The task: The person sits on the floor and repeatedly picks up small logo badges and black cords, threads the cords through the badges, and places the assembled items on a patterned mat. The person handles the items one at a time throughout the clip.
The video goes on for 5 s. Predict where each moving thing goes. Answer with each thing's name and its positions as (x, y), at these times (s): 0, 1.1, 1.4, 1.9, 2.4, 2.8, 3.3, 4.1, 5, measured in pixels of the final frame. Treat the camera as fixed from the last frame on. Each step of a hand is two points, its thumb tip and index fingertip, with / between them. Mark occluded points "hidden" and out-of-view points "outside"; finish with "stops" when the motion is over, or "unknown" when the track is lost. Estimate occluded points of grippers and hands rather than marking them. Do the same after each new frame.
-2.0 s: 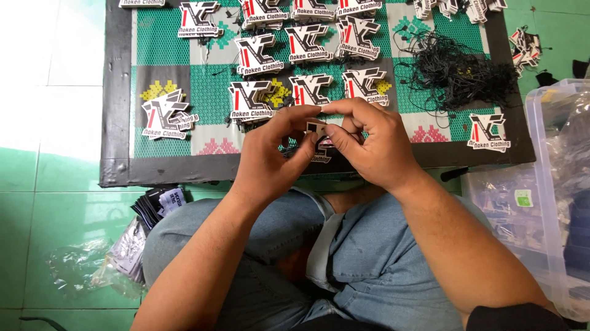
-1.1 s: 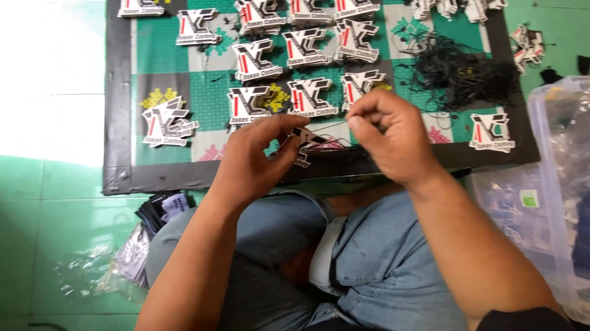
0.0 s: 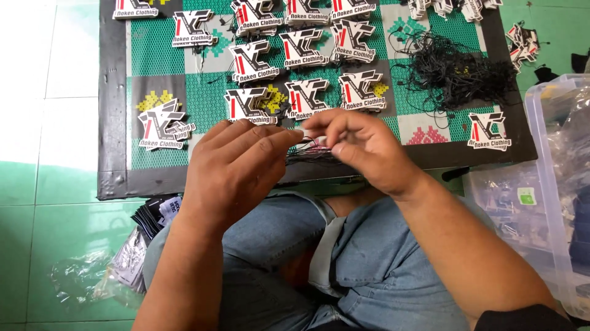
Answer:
white, black and red logo badge: hidden hidden (275, 161) (296, 150) (188, 35) (188, 30) (193, 31) stops
thin black cord: hidden hidden hidden hidden hidden hidden hidden (324, 122) (310, 140)
left hand: (284, 139)/(296, 137) (274, 137)/(283, 127) (280, 154)/(289, 139) (286, 149)/(275, 145) (174, 22)/(163, 17) (171, 19)/(167, 15) (252, 102)/(260, 92) (299, 133)/(308, 128) (301, 143)/(309, 125)
right hand: (332, 148)/(331, 148) (329, 147)/(331, 142) (344, 132)/(345, 127) (300, 169)/(296, 150) (330, 135)/(326, 132) (337, 130)/(335, 129) (329, 138)/(332, 137) (343, 117)/(342, 118) (316, 139)/(312, 141)

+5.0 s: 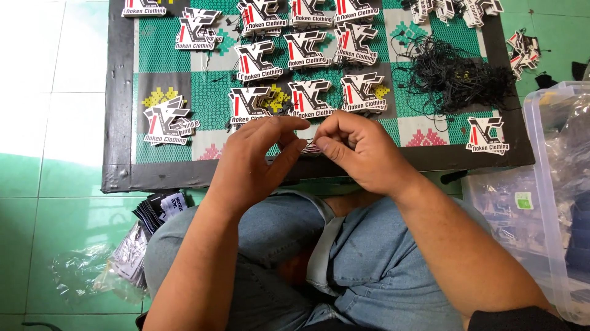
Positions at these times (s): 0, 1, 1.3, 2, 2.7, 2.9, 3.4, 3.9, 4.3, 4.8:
white, black and red logo badge: (165, 121) (161, 102) (295, 126) (304, 135) (311, 137) (311, 137) (307, 140) (306, 147) (294, 137) (319, 152)
thin black cord: (310, 139) (320, 135) (322, 130) (323, 129) (330, 122) (331, 122) (323, 128) (328, 126) (332, 124) hidden
left hand: (301, 141)/(309, 124) (160, 112)/(147, 120) (299, 137)/(293, 138) (308, 140)/(303, 134) (312, 144)/(313, 132) (311, 146)/(314, 132) (309, 145)/(316, 130) (309, 148)/(322, 137) (289, 143)/(297, 136) (313, 157)/(315, 154)
right hand: (315, 138)/(311, 140) (333, 123)/(333, 127) (335, 124)/(335, 126) (335, 122)/(334, 127) (342, 115)/(340, 122) (344, 114)/(343, 121) (327, 127)/(330, 128) (323, 133)/(323, 130) (352, 121)/(349, 117) (317, 146)/(317, 141)

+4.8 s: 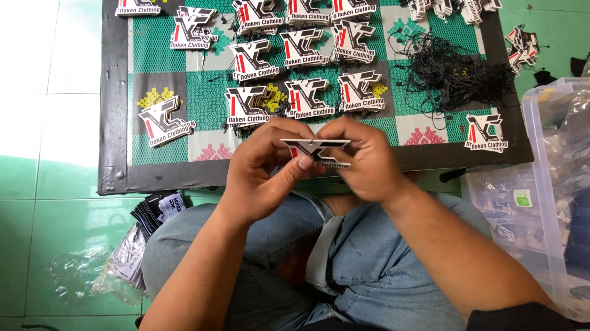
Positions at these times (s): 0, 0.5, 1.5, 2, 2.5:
white, black and red logo badge: (315, 153) (217, 70) (190, 30) stops
left hand: (310, 157)/(311, 154) (226, 70)/(219, 69) (180, 62)/outside (190, 54)/(198, 14) (203, 20)/(163, 20)
right hand: (314, 146)/(313, 141) (313, 149)/(309, 148) (332, 134)/(331, 133) (337, 129)/(334, 128) (338, 129)/(335, 129)

